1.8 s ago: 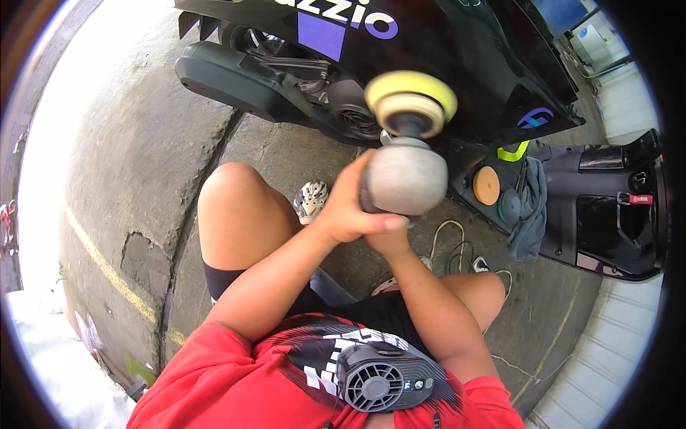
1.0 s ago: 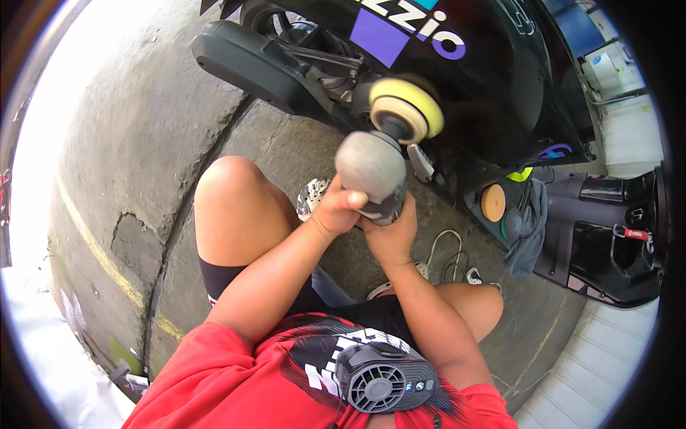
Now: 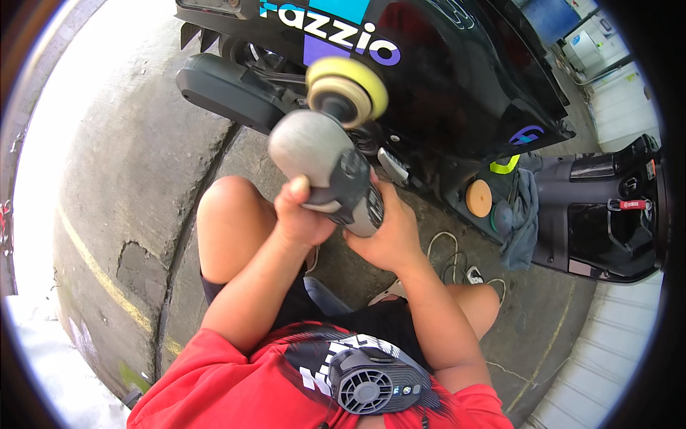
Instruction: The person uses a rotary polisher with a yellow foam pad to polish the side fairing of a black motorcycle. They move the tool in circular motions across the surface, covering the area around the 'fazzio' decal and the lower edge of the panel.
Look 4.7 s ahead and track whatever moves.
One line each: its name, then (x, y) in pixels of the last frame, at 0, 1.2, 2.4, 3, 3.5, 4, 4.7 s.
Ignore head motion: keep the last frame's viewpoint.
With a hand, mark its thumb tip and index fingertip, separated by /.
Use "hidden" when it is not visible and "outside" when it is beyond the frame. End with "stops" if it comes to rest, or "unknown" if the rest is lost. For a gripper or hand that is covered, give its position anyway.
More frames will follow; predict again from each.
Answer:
gray rotary polisher with yellow foam pad: (325, 159) (387, 170) (308, 112) (295, 86) (447, 190) (355, 88) (285, 119)
left hand: (293, 182)/(354, 153) (393, 252)/(412, 189) (257, 204)/(373, 117) (211, 125)/(357, 83) (473, 273)/(454, 195) (426, 207)/(406, 129) (321, 217)/(343, 143)
right hand: (349, 228)/(371, 180) (386, 246)/(406, 183) (333, 254)/(358, 164) (325, 272)/(350, 156) (337, 295)/(340, 253) (298, 248)/(342, 175) (299, 211)/(327, 168)

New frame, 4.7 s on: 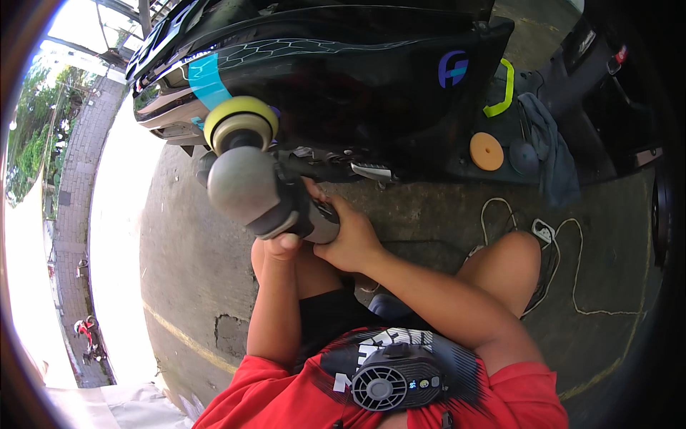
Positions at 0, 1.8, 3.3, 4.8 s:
gray rotary polisher with yellow foam pad: (260, 186) (473, 157) (452, 111) (460, 144)
left hand: (295, 244)/(302, 182) (487, 207)/(457, 171) (504, 170)/(487, 143) (509, 222)/(486, 151)
right hand: (315, 243)/(324, 200) (436, 249)/(425, 202) (473, 254)/(455, 188) (477, 241)/(466, 186)

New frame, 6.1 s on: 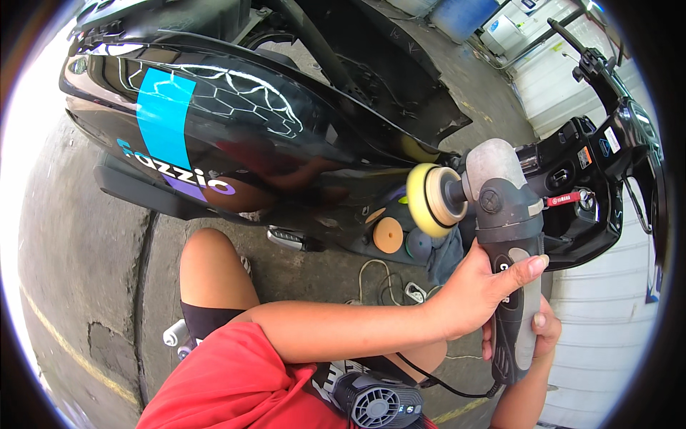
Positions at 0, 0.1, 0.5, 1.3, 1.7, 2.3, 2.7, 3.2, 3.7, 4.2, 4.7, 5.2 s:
gray rotary polisher with yellow foam pad: (501, 220) (493, 220) (460, 168) (420, 113) (319, 46) (365, 178) (256, 220) (322, 231) (281, 250) (132, 220) (102, 232) (375, 249)
left hand: (541, 257)/(523, 249) (538, 258)/(518, 249) (523, 213)/(489, 199) (505, 141)/(464, 137) (358, 12)/(411, 76) (388, 289)/(390, 220) (233, 302)/(316, 208) (342, 336)/(341, 265) (282, 347)/(302, 261) (140, 339)/(192, 239) (46, 293)/(160, 208) (424, 343)/(406, 287)
right hand: (539, 317)/(493, 302) (536, 323)/(489, 307) (539, 313)/(454, 292) (551, 313)/(435, 269) (562, 291)/(409, 237) (379, 379)/(350, 285) (302, 372)/(301, 261) (291, 346)/(300, 275) (250, 319)/(268, 273) (189, 312)/(211, 249) (178, 361)/(198, 280) (360, 411)/(326, 327)

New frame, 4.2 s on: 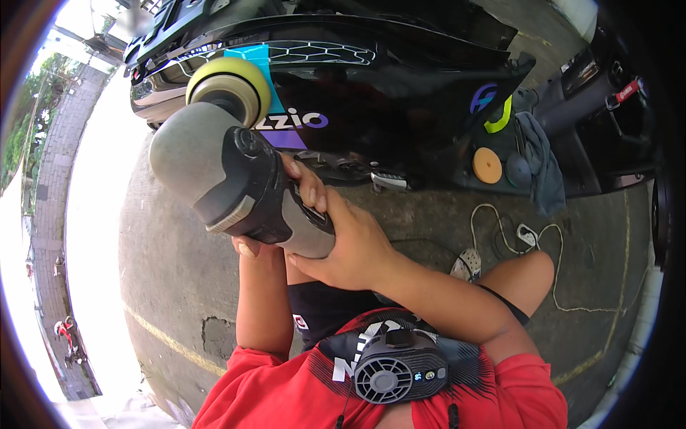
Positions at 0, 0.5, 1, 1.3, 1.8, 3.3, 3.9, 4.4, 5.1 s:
gray rotary polisher with yellow foam pad: (238, 172) (211, 164) (449, 114) (238, 133) (467, 120) (329, 205) (440, 178) (410, 168) (538, 113)
left hand: (247, 268)/(296, 170) (151, 218)/(262, 133) (520, 184)/(496, 159) (187, 137)/(290, 100) (541, 164)/(518, 130) (372, 252)/(354, 202) (466, 226)/(430, 175) (470, 226)/(427, 172) (560, 161)/(524, 109)
right hand: (302, 257)/(318, 192) (286, 286)/(307, 208) (474, 311)/(432, 220) (304, 275)/(304, 176) (506, 288)/(451, 223) (353, 239)/(362, 200) (402, 241)/(406, 197) (411, 249)/(416, 199) (486, 168)/(502, 133)

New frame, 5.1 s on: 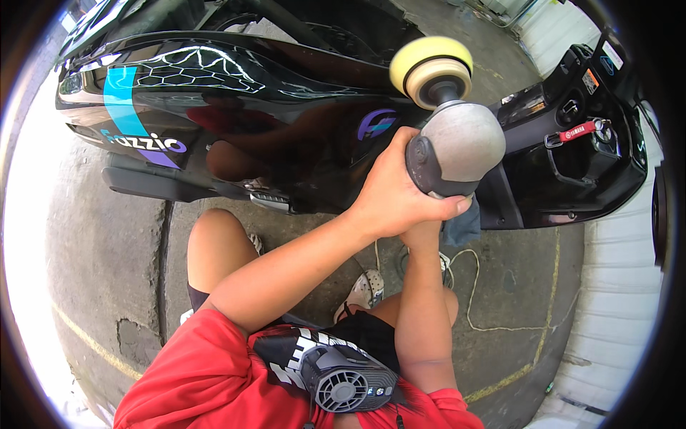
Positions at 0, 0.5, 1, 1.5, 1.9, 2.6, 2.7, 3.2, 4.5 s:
gray rotary polisher with yellow foam pad: (450, 145) (352, 137) (445, 141) (406, 139) (334, 96) (317, 56) (276, 37) outside (125, 40)
left hand: (462, 202)/(432, 139) (381, 223)/(373, 140) (467, 201)/(436, 136) (422, 217)/(396, 127) (317, 194)/(353, 108) (263, 153)/(318, 50) (188, 121)/(275, 21) unknown
right hand: (380, 198)/(406, 161) (356, 196)/(383, 151) (392, 189)/(408, 160) (367, 191)/(391, 156) (335, 205)/(370, 159) (337, 180)/(362, 121) (325, 169)/(339, 101) (229, 105)/outside (67, 120)/(203, 122)

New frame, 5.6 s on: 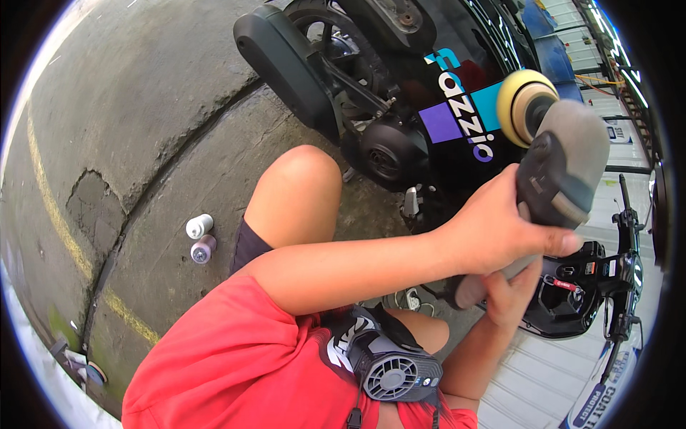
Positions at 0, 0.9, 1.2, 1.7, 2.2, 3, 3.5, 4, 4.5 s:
gray rotary polisher with yellow foam pad: (552, 172) (346, 123) (384, 191) (396, 177) (384, 235) (410, 244) (405, 239) (410, 241) (395, 233)
left hand: (569, 242)/(547, 177) (328, 155)/(385, 130) (380, 245)/(411, 205) (404, 244)/(426, 191) (395, 282)/(397, 246) (413, 278)/(408, 249) (416, 271)/(410, 250) (420, 275)/(414, 249) (393, 283)/(394, 238)
right hand: (488, 261)/(517, 212) (353, 197)/(390, 157) (379, 252)/(408, 221) (383, 243)/(415, 211) (378, 280)/(397, 254) (373, 278)/(391, 253) (379, 280)/(394, 250) (380, 280)/(398, 251) (359, 278)/(374, 241)

